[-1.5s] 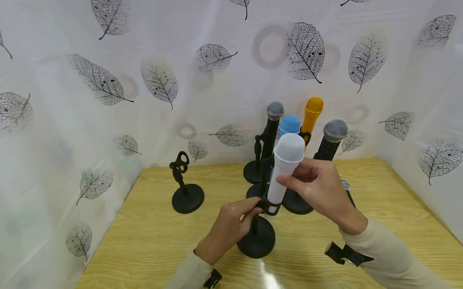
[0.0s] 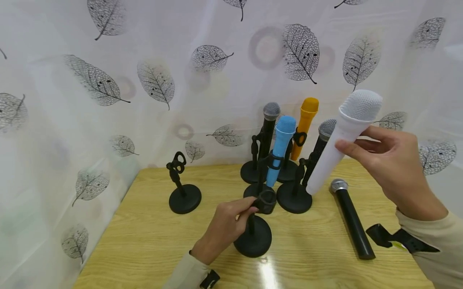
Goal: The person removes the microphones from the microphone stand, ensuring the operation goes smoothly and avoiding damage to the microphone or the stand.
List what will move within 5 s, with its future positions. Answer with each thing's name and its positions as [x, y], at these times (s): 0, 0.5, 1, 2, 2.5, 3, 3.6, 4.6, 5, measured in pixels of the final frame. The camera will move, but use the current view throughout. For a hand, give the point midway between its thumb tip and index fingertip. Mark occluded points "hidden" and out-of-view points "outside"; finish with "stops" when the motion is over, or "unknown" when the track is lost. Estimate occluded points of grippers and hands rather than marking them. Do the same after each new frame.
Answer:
white microphone: [339, 144] [354, 153] [361, 162] [370, 180] [370, 190] [369, 201] [368, 211] [363, 217] [363, 217]
black microphone stand: [252, 228] [242, 225] [224, 224] [198, 223] [188, 225] [179, 224] [174, 222] stops
left hand: [258, 208] [246, 206] [227, 206] [195, 204] [182, 205] [171, 204] [164, 203] stops
right hand: [341, 135] [355, 141] [365, 148] [373, 161] [369, 170] [368, 179] [364, 190] [359, 198] [358, 199]

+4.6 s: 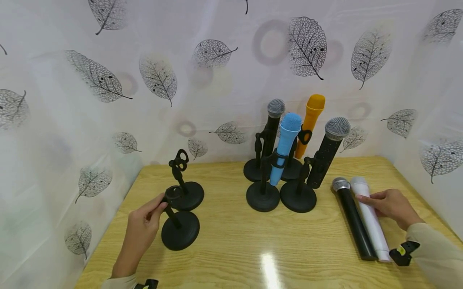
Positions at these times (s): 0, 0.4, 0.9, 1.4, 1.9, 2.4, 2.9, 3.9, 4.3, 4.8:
left hand: [165, 200] [165, 200] [165, 199] [160, 208] [185, 227] [222, 221] [245, 199] [267, 157] [271, 157] [269, 162]
right hand: [365, 198] [364, 199] [365, 199] [371, 196] [374, 187] [357, 188] [336, 196] [299, 208] [293, 209] [290, 205]

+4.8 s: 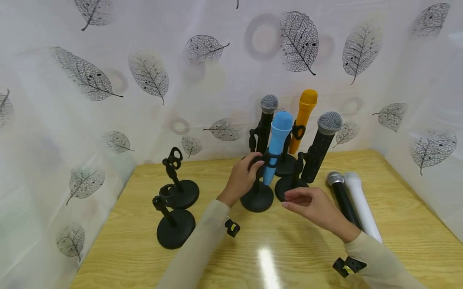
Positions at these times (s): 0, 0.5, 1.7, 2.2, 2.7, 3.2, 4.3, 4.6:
blue microphone: [276, 148] [273, 157] [269, 174] [267, 178] stops
black microphone stand: [257, 187] [253, 197] [248, 216] [247, 220] stops
left hand: [263, 158] [259, 168] [254, 185] [253, 190] stops
right hand: [284, 201] [283, 194] [269, 178] [266, 179] stops

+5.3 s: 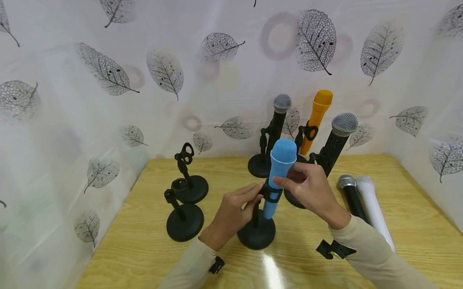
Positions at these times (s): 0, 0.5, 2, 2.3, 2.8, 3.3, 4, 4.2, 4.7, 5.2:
blue microphone: [277, 178] [279, 173] [281, 160] [321, 113] [347, 115] [365, 128] [378, 150] [376, 156] [369, 167] [359, 181]
black microphone stand: [256, 222] [256, 221] [255, 222] [255, 222] [257, 221] [256, 221] [250, 210] [248, 206] [245, 198] [241, 192]
left hand: [262, 192] [263, 192] [264, 194] [264, 194] [263, 192] [261, 198] [254, 187] [252, 184] [247, 176] [242, 169]
right hand: [274, 176] [276, 171] [280, 155] [315, 111] [348, 108] [368, 119] [383, 138] [381, 143] [372, 152] [361, 164]

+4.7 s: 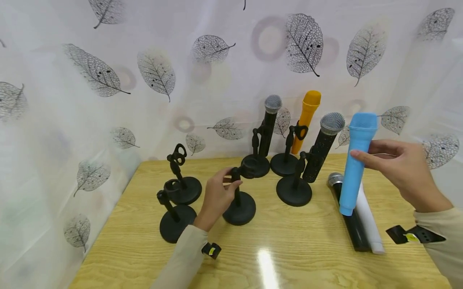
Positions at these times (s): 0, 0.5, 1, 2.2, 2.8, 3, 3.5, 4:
blue microphone: [355, 165] [346, 177] [338, 189] [329, 205] [328, 208] stops
black microphone stand: [238, 197] [234, 191] [230, 186] [224, 177] [222, 175] stops
left hand: [239, 175] [235, 168] [230, 163] [223, 154] [220, 151] stops
right hand: [358, 150] [348, 161] [336, 171] [322, 191] [320, 193] [320, 193] [320, 193] [324, 191]

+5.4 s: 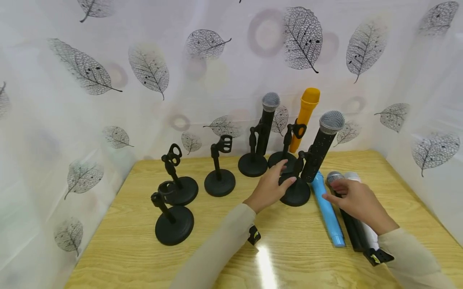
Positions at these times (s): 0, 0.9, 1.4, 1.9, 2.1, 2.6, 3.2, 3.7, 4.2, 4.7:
black microphone with silver mesh head: [320, 145] [320, 145] [316, 148] [309, 154] [308, 156] [301, 161] [292, 166] [286, 170] [280, 172] [277, 173]
black microphone stand: [295, 180] [296, 181] [293, 184] [286, 190] [284, 192] [278, 196] [272, 201] [266, 204] [261, 208] [259, 210]
left hand: [291, 168] [302, 163] [299, 167] [291, 172] [290, 174] [284, 180] [276, 185] [270, 189] [265, 191] [263, 190]
right hand: [326, 191] [322, 192] [320, 191] [316, 189] [314, 188] [309, 184] [297, 178] [286, 174] [278, 176] [275, 181]

